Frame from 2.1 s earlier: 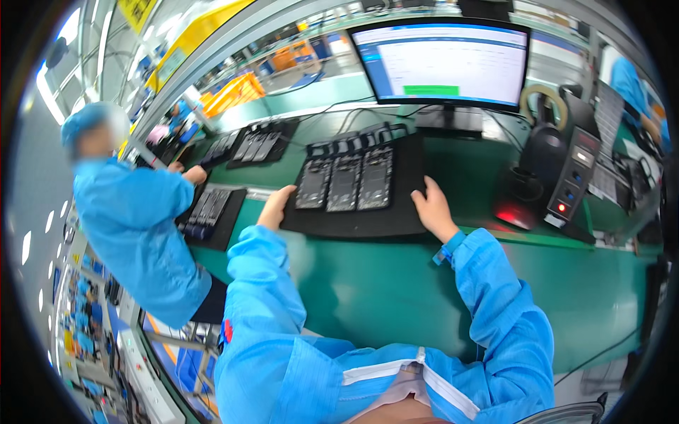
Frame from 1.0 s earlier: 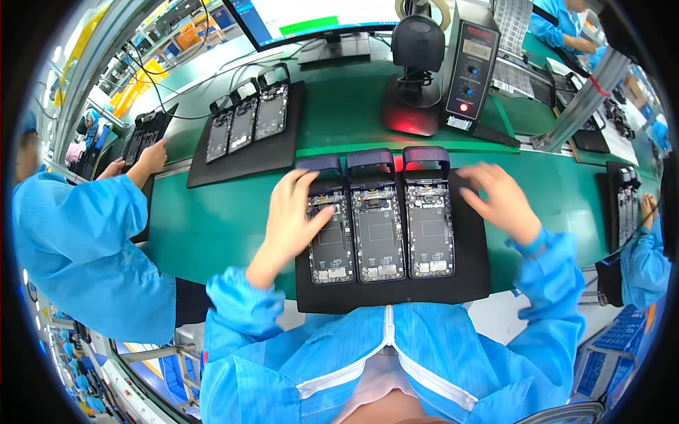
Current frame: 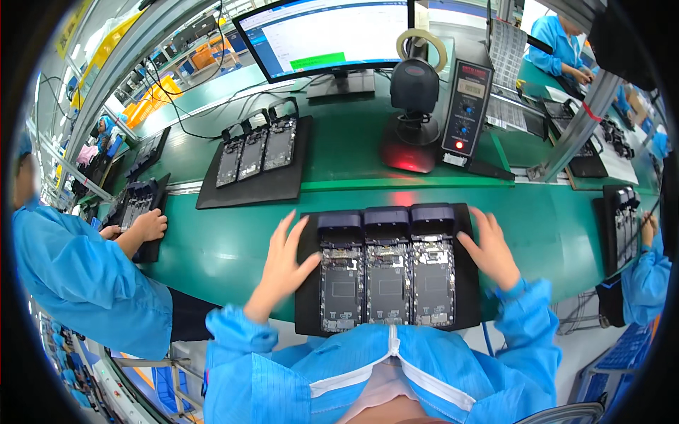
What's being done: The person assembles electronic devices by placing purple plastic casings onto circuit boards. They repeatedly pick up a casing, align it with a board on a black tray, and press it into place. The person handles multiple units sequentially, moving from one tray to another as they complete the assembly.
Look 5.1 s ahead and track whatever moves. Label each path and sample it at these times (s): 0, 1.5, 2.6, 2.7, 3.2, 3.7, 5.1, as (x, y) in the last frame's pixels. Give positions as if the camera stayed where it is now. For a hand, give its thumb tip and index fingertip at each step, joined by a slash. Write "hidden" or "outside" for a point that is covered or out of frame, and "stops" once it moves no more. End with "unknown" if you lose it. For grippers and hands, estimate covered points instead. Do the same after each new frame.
device with purple casing: (342, 276) (370, 244) (363, 202) (366, 207) (381, 212) (359, 219) (370, 239)
device with purple casing: (387, 270) (387, 270) (387, 270) (387, 270) (387, 270) (387, 270) (387, 200)
small white barcode label: hidden (467, 134) (393, 213) (398, 212) (405, 210) (344, 224) hidden
left hand: (319, 258)/(305, 220) (373, 266)/(382, 247) (377, 226)/(379, 200) (384, 231)/(386, 205) (388, 236)/(390, 214) (378, 248)/(375, 231) (388, 212)/(396, 196)
right hand: (464, 238)/(475, 209) (479, 122)/(473, 131) (379, 233)/(392, 197) (384, 231)/(395, 196) (394, 220)/(404, 198) (450, 146)/(449, 137) (443, 130)/(439, 142)

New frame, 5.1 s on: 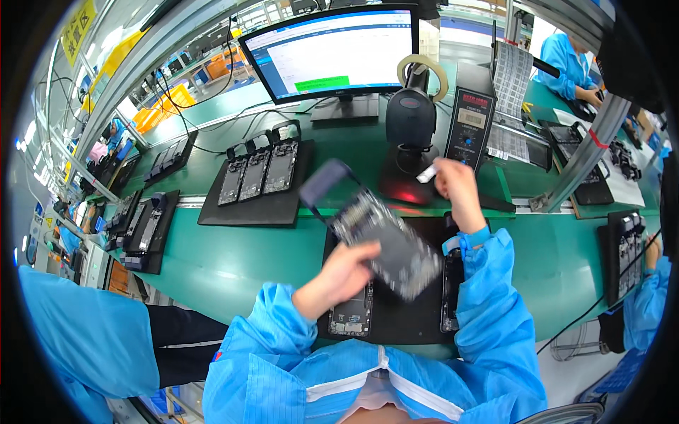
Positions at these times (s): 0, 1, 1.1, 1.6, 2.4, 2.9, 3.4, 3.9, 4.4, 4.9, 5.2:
device with purple casing: (377, 233) (404, 213) (402, 212) (400, 212) (395, 285) stops
device with purple casing: (452, 286) (452, 286) (452, 286) (452, 286) (452, 286) (473, 270) (411, 263) (352, 163) (404, 209) (410, 272) (404, 276)
small white barcode label: (426, 174) (429, 202) (429, 205) (415, 205) (395, 218) stops
small white barcode label: hidden hidden hidden hidden hidden hidden (423, 169) (470, 171) (454, 238) (417, 300) (415, 232)
left hand: (377, 245)/(386, 229) (401, 245)/(402, 230) (401, 243)/(401, 229) (400, 240)/(399, 224) (432, 298)/(423, 255) (472, 274)/(465, 269) (400, 292)/(421, 263) (367, 164)/(374, 159) (412, 247)/(411, 217) (427, 280)/(435, 230) (405, 315)/(419, 281)
right hand: (438, 161)/(434, 173) (411, 207)/(417, 197) (412, 206)/(418, 199) (411, 199)/(431, 186) (505, 153)/(502, 159) (521, 151)/(513, 158) (434, 162)/(428, 171) (480, 147)/(475, 164) (437, 261)/(457, 214) (407, 331)/(392, 282) (425, 298)/(434, 237)

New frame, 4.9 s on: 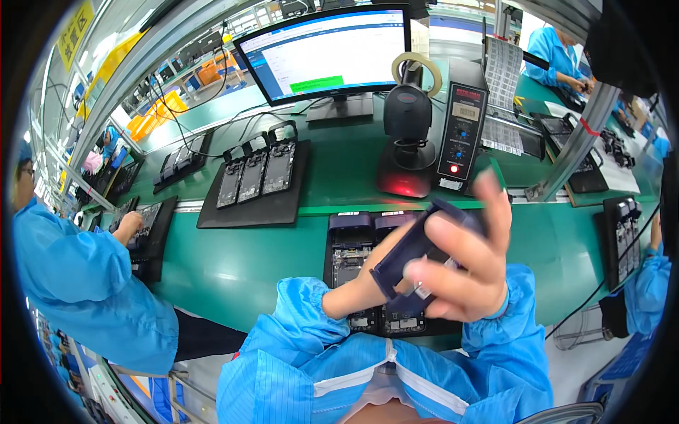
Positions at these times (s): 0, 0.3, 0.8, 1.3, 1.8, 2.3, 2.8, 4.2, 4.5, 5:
device with purple casing: (422, 254) (416, 263) (414, 294) (424, 300) (464, 271) (459, 270) stops
small white barcode label: (433, 279) (423, 220) (438, 251) (442, 266) (465, 206) (453, 206) (453, 214) stops
left hand: (435, 267)/(441, 219) (414, 305)/(426, 271) (407, 333)/(421, 306) (408, 334)/(420, 304) (356, 297)/(336, 261) (360, 306)/(346, 267) (357, 302)/(343, 266) (350, 300)/(340, 266) stops
right hand: (424, 312)/(407, 264) (434, 284)/(439, 226) (425, 275)/(427, 239) (441, 304)/(444, 242) (479, 270)/(477, 254) (473, 278)/(484, 244) (479, 278)/(482, 256) (480, 272)/(481, 260) stops

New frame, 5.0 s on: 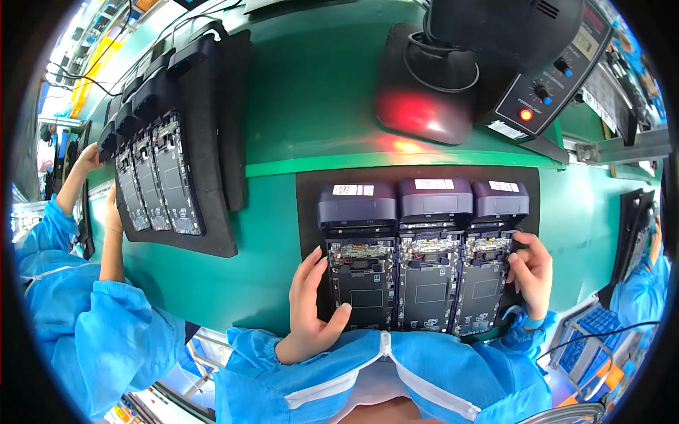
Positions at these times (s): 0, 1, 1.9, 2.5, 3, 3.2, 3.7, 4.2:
black foam tray: (422, 254) (422, 254) (422, 254) (422, 254) (422, 254) (422, 254) (430, 249) (517, 281)
device with purple casing: (361, 263) (361, 263) (361, 263) (361, 263) (361, 263) (361, 263) (364, 259) (497, 248)
device with purple casing: (430, 260) (430, 260) (430, 260) (430, 260) (430, 260) (430, 260) (427, 267) (519, 289)
device with purple casing: (486, 261) (486, 261) (486, 261) (486, 261) (486, 261) (486, 261) (487, 272) (531, 323)
small white barcode label: (353, 190) (353, 190) (353, 190) (353, 190) (353, 190) (353, 190) (366, 187) (580, 226)
small white barcode label: (434, 184) (434, 184) (434, 184) (434, 184) (434, 184) (434, 184) (439, 188) (586, 264)
small white barcode label: (504, 187) (504, 187) (504, 187) (504, 187) (504, 187) (504, 187) (505, 191) (589, 293)
left hand: (346, 304)/(324, 261) (344, 304)/(323, 263) (338, 304)/(318, 261) (344, 307)/(322, 263) (303, 325)/(308, 264) (282, 314)/(298, 252) (327, 298)/(326, 236) (443, 228)/(473, 217)
right hand: (511, 257)/(514, 236) (513, 257)/(515, 235) (508, 257)/(510, 236) (510, 257)/(512, 237) (504, 258)/(511, 238) (511, 249)/(519, 228) (525, 269)/(519, 251) (539, 340)/(547, 327)

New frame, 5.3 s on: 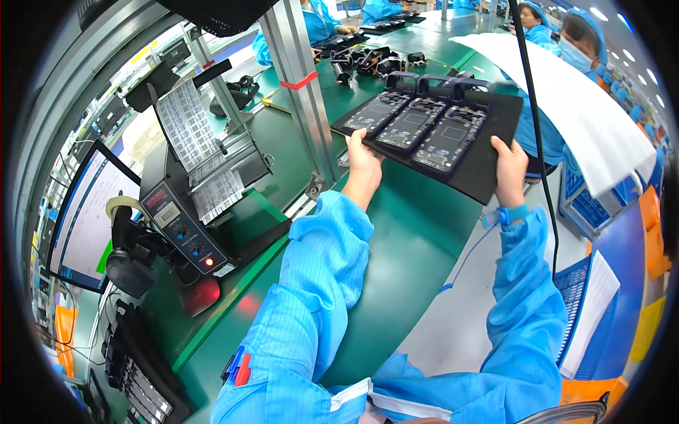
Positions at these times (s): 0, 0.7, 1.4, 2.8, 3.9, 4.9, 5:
black foam tray: (430, 138) (346, 120) hidden hidden hidden hidden hidden
device with purple casing: (379, 108) (313, 101) hidden hidden hidden hidden hidden
device with purple casing: (414, 119) (329, 106) hidden hidden hidden hidden hidden
device with purple casing: (451, 132) (345, 109) hidden hidden hidden hidden hidden
black foam tray: (143, 382) (143, 382) (143, 382) (332, 340) (316, 345) stops
device with purple casing: (129, 390) (129, 390) (129, 390) (129, 390) (258, 351) (261, 352) (239, 337)
left hand: (360, 130)/(371, 125) (267, 373)/(261, 362) outside (305, 414)/(286, 413) (271, 382)/(259, 352) (263, 366)/(266, 348) (243, 352)/(244, 332)
right hand: (496, 138)/(493, 132) (364, 124)/(378, 131) (274, 348)/(274, 345) (437, 286)/(424, 264) (291, 137)/(298, 151) (228, 255)/(221, 258) (228, 242)/(223, 248)

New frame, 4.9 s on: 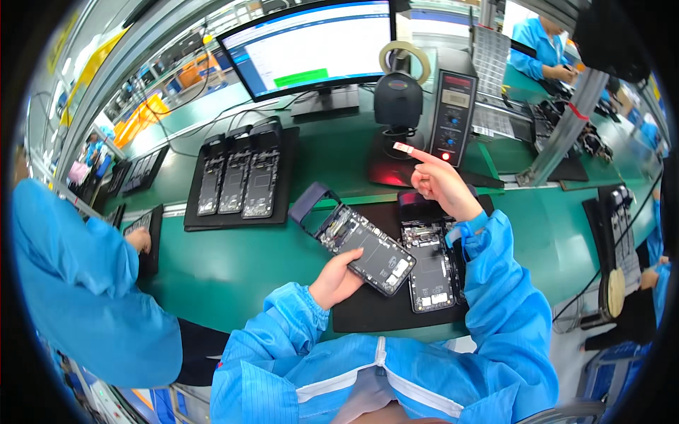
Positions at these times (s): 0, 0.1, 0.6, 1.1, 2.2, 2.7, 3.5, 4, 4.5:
device with purple casing: (355, 242) (354, 219) (338, 148) (357, 236) (358, 251) (346, 249) (376, 272) stops
device with purple casing: (429, 254) (429, 254) (429, 254) (429, 254) (429, 254) (429, 254) (429, 254) (429, 254) (363, 195)
small white barcode label: (403, 147) (407, 151) (521, 172) (391, 244) (478, 210) (386, 249) (364, 202) (364, 202) hidden
small white barcode label: hidden hidden hidden hidden hidden hidden hidden (487, 132) (458, 141)
left hand: (361, 250)/(373, 241) (363, 229)/(374, 218) (347, 146)/(362, 138) (357, 259)/(357, 239) (356, 263)/(356, 238) (365, 262)/(356, 238) (353, 274)/(331, 232) (419, 261)/(396, 231) (372, 203)/(376, 190)
right hand: (419, 163)/(409, 161) (429, 157)/(420, 157) (525, 142)/(518, 163) (378, 267)/(385, 235) (490, 197)/(471, 208) (360, 268)/(382, 233) (504, 138)/(499, 147) (498, 133)/(492, 137) (464, 130)/(462, 145)

